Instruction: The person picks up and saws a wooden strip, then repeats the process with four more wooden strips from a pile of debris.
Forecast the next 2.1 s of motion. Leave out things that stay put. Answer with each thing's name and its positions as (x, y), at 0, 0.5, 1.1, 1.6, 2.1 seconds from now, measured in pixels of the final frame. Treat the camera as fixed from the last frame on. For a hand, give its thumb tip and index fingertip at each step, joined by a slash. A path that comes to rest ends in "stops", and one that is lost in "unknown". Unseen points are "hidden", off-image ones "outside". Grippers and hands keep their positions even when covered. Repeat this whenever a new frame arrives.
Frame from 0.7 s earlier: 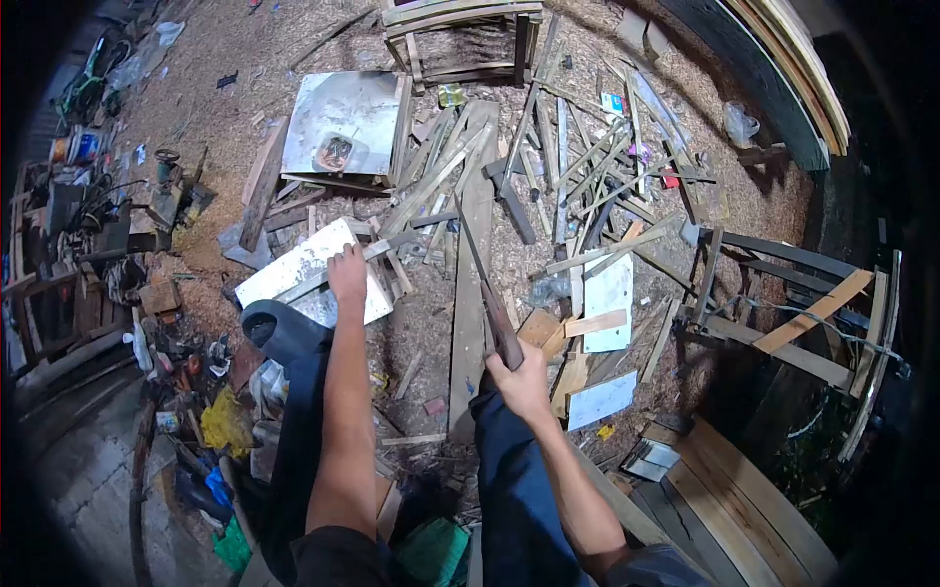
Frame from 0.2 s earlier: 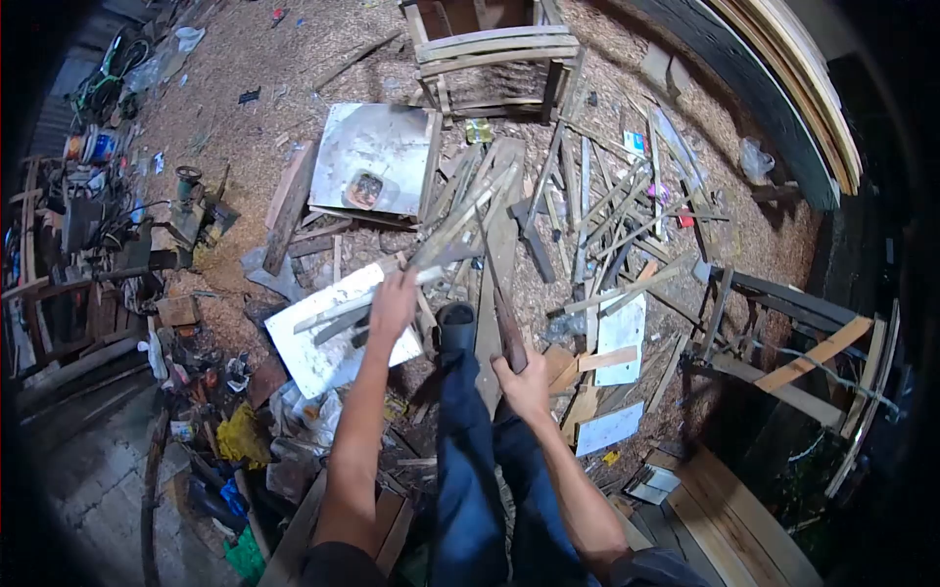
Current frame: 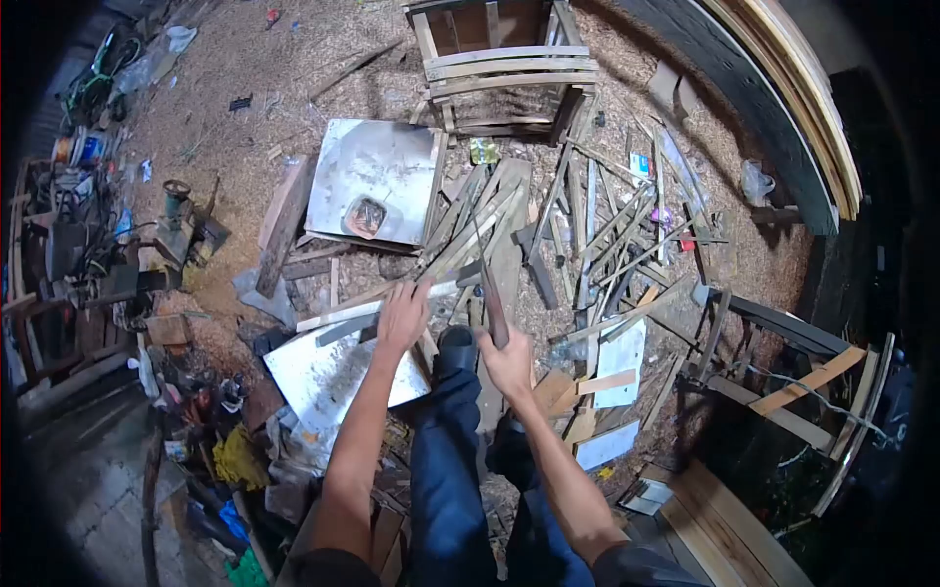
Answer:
hand saw with brown handle: (489, 291) (475, 168) (480, 187) (509, 224) (519, 241)
pair of thin wooden strips: (389, 304) (366, 196) (371, 182) stops
left hand: (424, 301)/(430, 281) (395, 194)/(405, 181) (410, 203)/(416, 187) (446, 277)/(433, 258) (450, 288)/(442, 278)
right hand: (480, 328)/(490, 338) (461, 200)/(467, 208) (471, 220)/(478, 226) (505, 264)/(516, 265) (518, 280)/(525, 280)

